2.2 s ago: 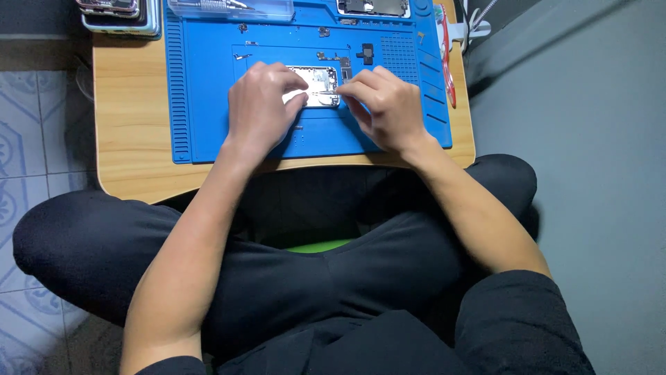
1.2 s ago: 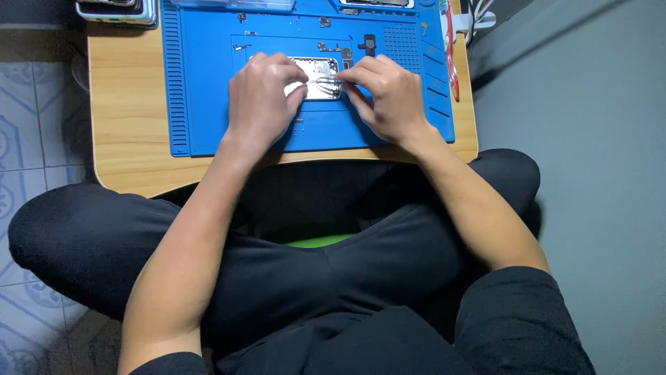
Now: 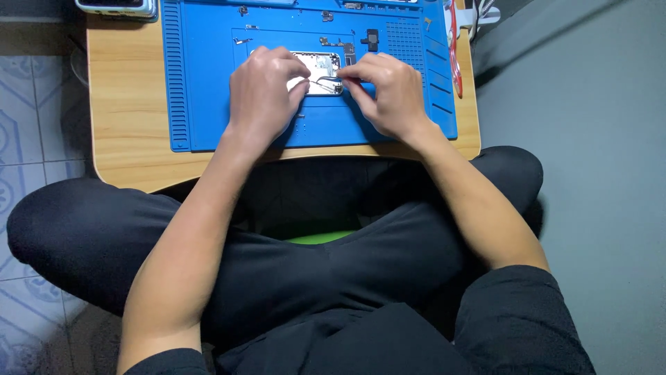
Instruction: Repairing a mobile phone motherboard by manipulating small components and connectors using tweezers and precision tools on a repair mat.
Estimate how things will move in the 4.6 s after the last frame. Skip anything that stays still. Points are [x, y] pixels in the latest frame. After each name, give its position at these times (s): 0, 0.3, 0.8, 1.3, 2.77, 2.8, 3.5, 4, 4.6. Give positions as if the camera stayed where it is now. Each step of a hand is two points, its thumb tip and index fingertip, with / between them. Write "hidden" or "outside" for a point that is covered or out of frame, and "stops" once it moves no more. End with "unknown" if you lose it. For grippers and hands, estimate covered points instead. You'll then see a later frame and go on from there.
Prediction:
metal tweezers: [351, 77] [351, 76] [370, 2] outside stops
right hand: [348, 79]/[342, 76] [350, 76]/[343, 73] [367, 12]/[362, 11] outside stops

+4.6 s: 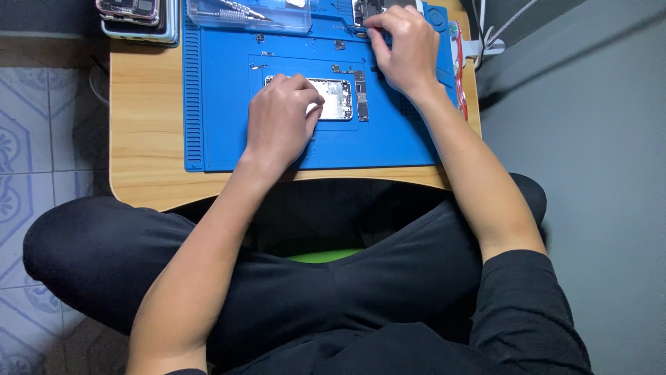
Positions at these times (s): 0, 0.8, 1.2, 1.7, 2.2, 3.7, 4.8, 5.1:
open silver phone housing: [310, 99] [310, 99] [310, 99] [310, 99] [310, 99] [318, 90] stops
metal tweezers: [377, 30] [390, 19] [446, 57] [448, 59] [433, 71] stops
left hand: [312, 105]/[317, 101] [313, 105]/[318, 102] [320, 111]/[319, 109] [315, 113]/[318, 116] [309, 115]/[310, 116] [308, 106]/[312, 112] [307, 113]/[315, 103] [306, 107]/[313, 97]
right hand: [372, 26]/[368, 24] [380, 17]/[381, 14] [437, 50]/[436, 49] [441, 48]/[442, 45] [426, 59]/[433, 48] [341, 109]/[342, 84] [355, 84]/[352, 73] [358, 74]/[358, 72]

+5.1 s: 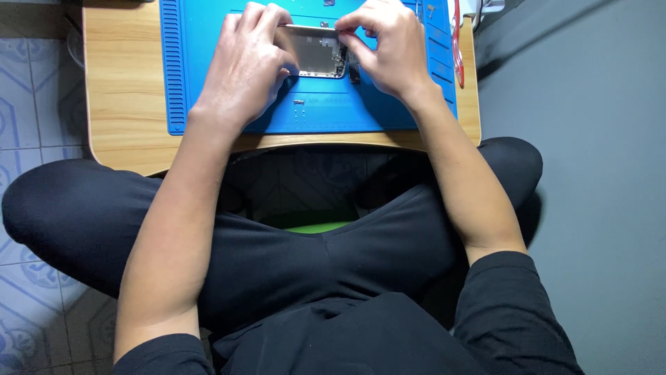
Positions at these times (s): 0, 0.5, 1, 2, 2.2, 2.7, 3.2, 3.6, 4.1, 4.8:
blue precision screwdriver: hidden hidden hidden hidden outside [334, 47] [327, 45] [324, 47] [320, 33] [318, 31]
left hand: [286, 71]/[293, 60] [275, 60]/[278, 59] [290, 71]/[299, 62] [292, 72]/[299, 68] [292, 74]/[301, 69] [291, 70]/[299, 63] [291, 66]/[292, 61] stops
right hand: [341, 32]/[341, 29] [347, 31]/[343, 30] [338, 23]/[337, 23] outside outside [328, 48]/[336, 35] [322, 62]/[324, 26] [327, 68]/[322, 26] [312, 52]/[322, 5] [312, 50]/[321, 3]

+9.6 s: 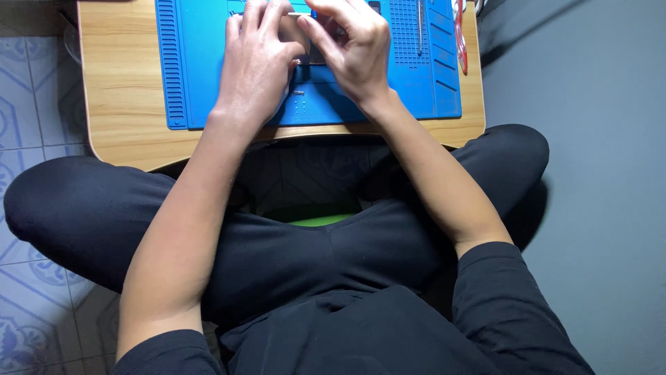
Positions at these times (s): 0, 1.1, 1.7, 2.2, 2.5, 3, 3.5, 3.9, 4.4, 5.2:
right hand: [301, 22]/[305, 4] [312, 15]/[312, 11] [310, 18]/outside [308, 17]/[310, 7] [310, 21]/outside [308, 16]/[313, 3] [310, 17]/[311, 10] [305, 14]/[311, 6] [310, 10]/[334, 0] [315, 11]/[324, 13]

